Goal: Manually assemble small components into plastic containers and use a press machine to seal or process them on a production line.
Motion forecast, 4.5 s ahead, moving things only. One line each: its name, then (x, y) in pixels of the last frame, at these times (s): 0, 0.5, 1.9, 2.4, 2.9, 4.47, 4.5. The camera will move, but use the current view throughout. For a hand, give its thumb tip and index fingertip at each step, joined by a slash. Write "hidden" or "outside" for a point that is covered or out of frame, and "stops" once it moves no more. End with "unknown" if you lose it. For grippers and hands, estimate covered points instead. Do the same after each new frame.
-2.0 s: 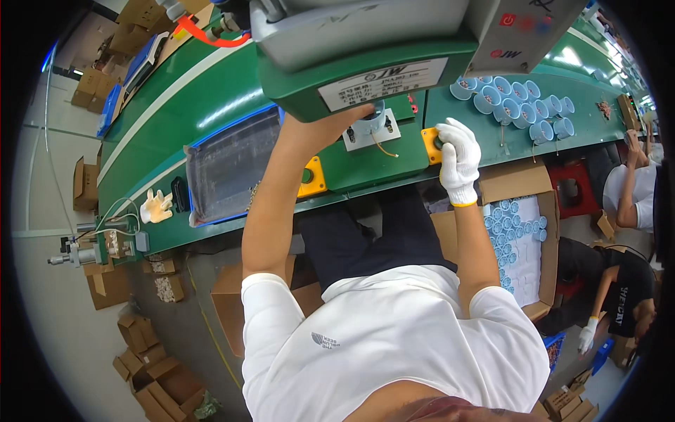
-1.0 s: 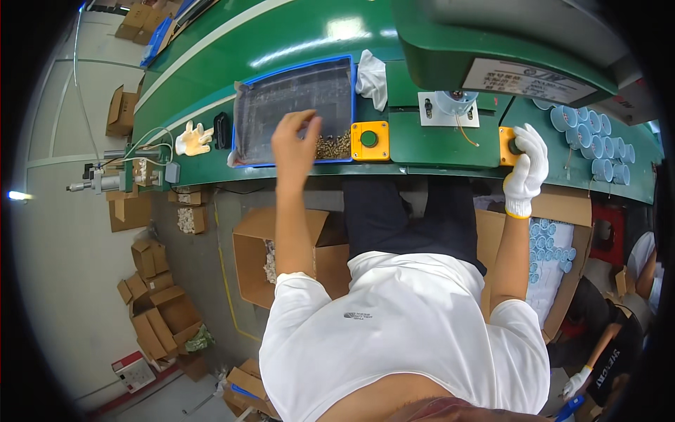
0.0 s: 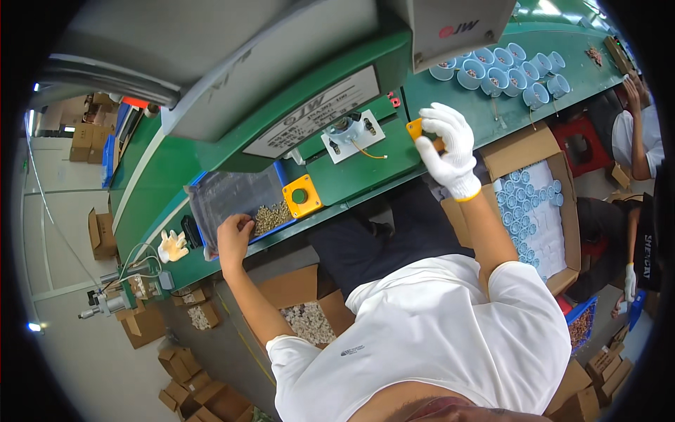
light blue plastic cup with wire: (344, 131) (358, 129) hidden hidden hidden hidden hidden
light blue plastic cup with wire: (442, 69) (442, 69) (346, 120) (344, 127) (339, 125) (351, 132) (351, 132)
left hand: (251, 223)/(248, 219) (250, 226)/(246, 222) (259, 221)/(256, 217) (255, 216)/(252, 217) (298, 204)/(297, 198) (315, 172)/(311, 167) (316, 171)/(312, 167)
right hand: (422, 138)/(426, 124) (349, 139)/(355, 110) (333, 137)/(342, 98) (334, 147)/(339, 104) (358, 138)/(365, 116) (429, 130)/(429, 120) (430, 130)/(430, 120)

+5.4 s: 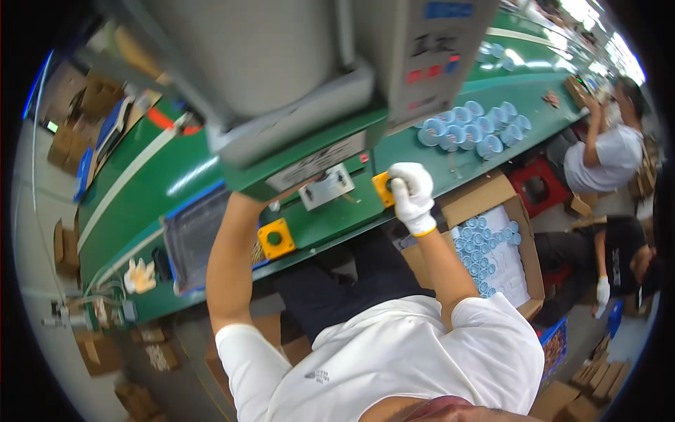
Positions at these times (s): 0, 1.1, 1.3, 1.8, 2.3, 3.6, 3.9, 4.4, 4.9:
light blue plastic cup with wire: (451, 137) (451, 137) (451, 137) (451, 137) (451, 137) (451, 137) (451, 137) (402, 163) (329, 175)
left hand: (314, 167)/(309, 148) (273, 237)/(267, 240) (254, 236)/(250, 232) (256, 245)/(254, 239) (259, 241)/(256, 235) (259, 247)/(257, 242) (256, 248)/(255, 245) (261, 254)/(257, 251) (258, 259)/(254, 253)
right hand: (394, 180)/(393, 173) (384, 188)/(383, 186) (389, 186)/(388, 181) (390, 184)/(390, 178) (366, 195)/(372, 174) (387, 96)/(396, 90) (444, 144)/(453, 134) (397, 176)/(414, 162) (318, 188)/(325, 151)

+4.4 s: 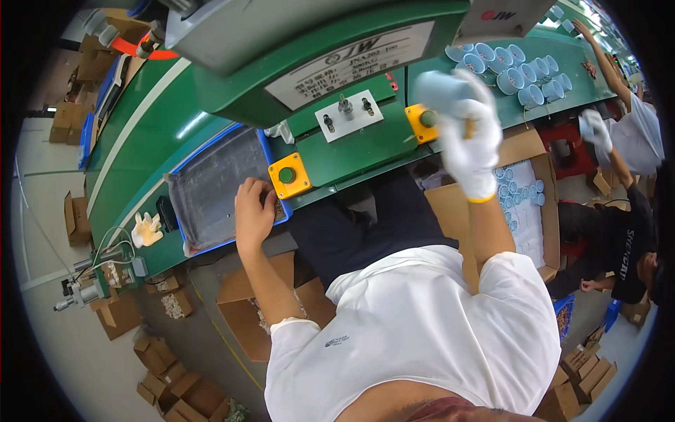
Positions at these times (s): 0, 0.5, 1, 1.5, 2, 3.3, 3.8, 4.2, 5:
light blue plastic cup with wire: (443, 95) (354, 100) (350, 95) (347, 90) (358, 106) (351, 102) stops
left hand: (273, 193)/(268, 189) (269, 199)/(264, 193) (262, 219)/(247, 202) (257, 206)/(247, 196) (240, 207)/(237, 205) (287, 182)/(285, 177) (306, 152)/(303, 147) (309, 151)/(305, 149) (336, 90)/(327, 86)
right hand: (436, 110)/(459, 96) (341, 116)/(351, 73) (344, 110)/(363, 79) (341, 104)/(360, 72) (337, 113)/(353, 79) (422, 123)/(421, 114) (436, 105)/(429, 91) (436, 103)/(427, 91) (442, 99)/(432, 88)

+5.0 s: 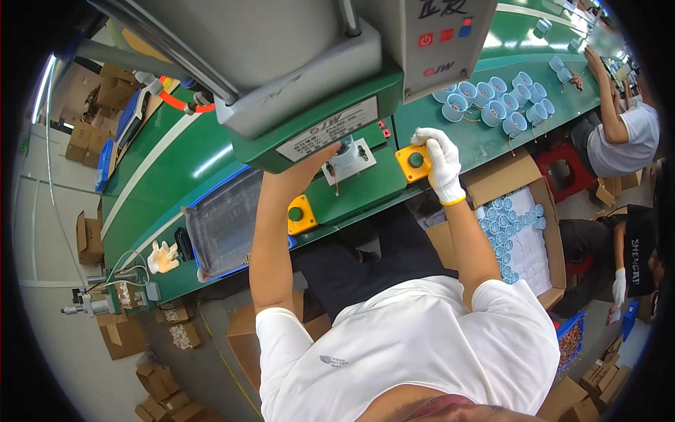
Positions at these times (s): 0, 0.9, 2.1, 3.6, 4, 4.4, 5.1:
light blue plastic cup with wire: (455, 107) (455, 107) (455, 107) (455, 107) (457, 116) (339, 148) (331, 159)
left hand: (333, 142)/(325, 139) (302, 206)/(295, 208) (267, 225)/(263, 221) (259, 226)/(256, 224) stops
right hand: (427, 141)/(417, 132) (409, 154)/(414, 156) (405, 142)/(405, 138) (396, 71)/(398, 67) (444, 128)/(456, 122) (337, 164)/(342, 126) (329, 161)/(343, 138)

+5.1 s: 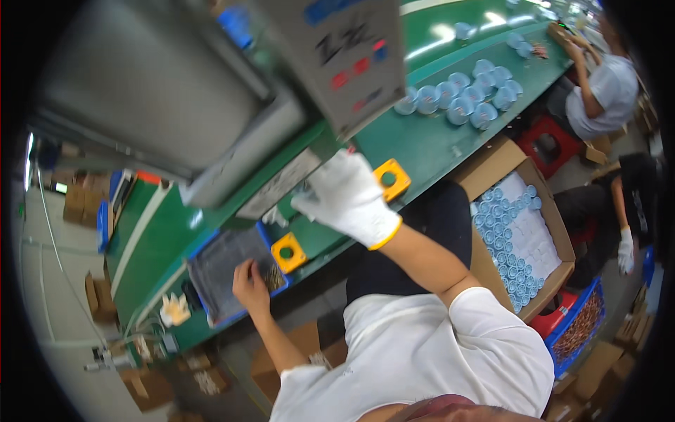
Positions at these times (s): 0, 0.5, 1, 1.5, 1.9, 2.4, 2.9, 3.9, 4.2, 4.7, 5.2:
light blue plastic cup with wire: (306, 194) (310, 186) (310, 186) (310, 186) (310, 186) (310, 186) (310, 186) (310, 186) (310, 186) (310, 186) (306, 179)
left hand: (255, 266)/(253, 261) (285, 254)/(283, 251) (288, 225)/(286, 226) (297, 220)/(293, 221) (293, 189)/(287, 187) (299, 177)/(293, 176) (301, 180)/(292, 179) (269, 255)/(263, 250) (267, 260)/(258, 248) (276, 264)/(274, 262) (276, 261)/(273, 260)
right hand: (304, 196)/(312, 173) (380, 182)/(382, 179) (385, 170)/(380, 159) (386, 168)/(381, 159) (385, 167)/(379, 158) (381, 166)/(377, 158) (382, 167)/(377, 159) (386, 180)/(385, 171) (388, 176)/(385, 166) (392, 173)/(387, 165) (304, 206)/(313, 156)

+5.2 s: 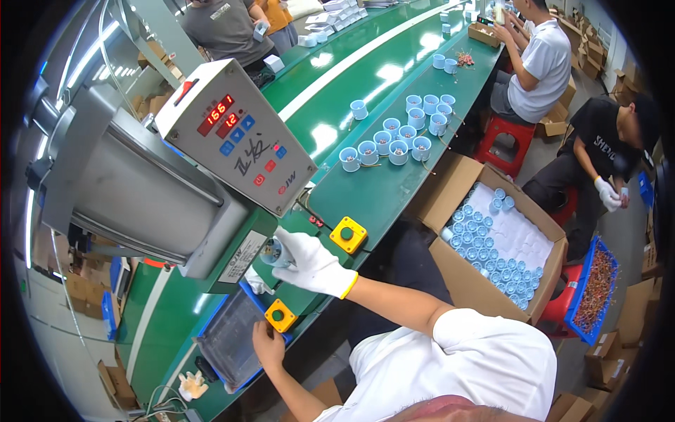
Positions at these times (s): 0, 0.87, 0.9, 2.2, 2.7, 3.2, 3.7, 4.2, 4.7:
light blue plastic cup with wire: (274, 252) (278, 263) (279, 264) (298, 159) hidden hidden hidden hidden hidden
light blue plastic cup with wire: (349, 159) (349, 159) (349, 159) hidden (280, 263) (280, 257) (280, 253) (281, 250) (281, 259)
left hand: (274, 328)/(271, 328) (275, 330)/(273, 328) (275, 331)/(272, 328) (271, 332)/(267, 331) (278, 332)/(274, 328) (277, 331)/(273, 327) (265, 344)/(259, 340) (273, 345)/(269, 340) (270, 337)/(266, 324)
right hand: (279, 274)/(276, 232) (293, 260)/(283, 232) (293, 266)/(281, 241) (337, 159)/(336, 148) (279, 277)/(276, 246) (279, 271)/(271, 243) (272, 266)/(281, 248) (292, 257)/(289, 230) (356, 234)/(348, 222)

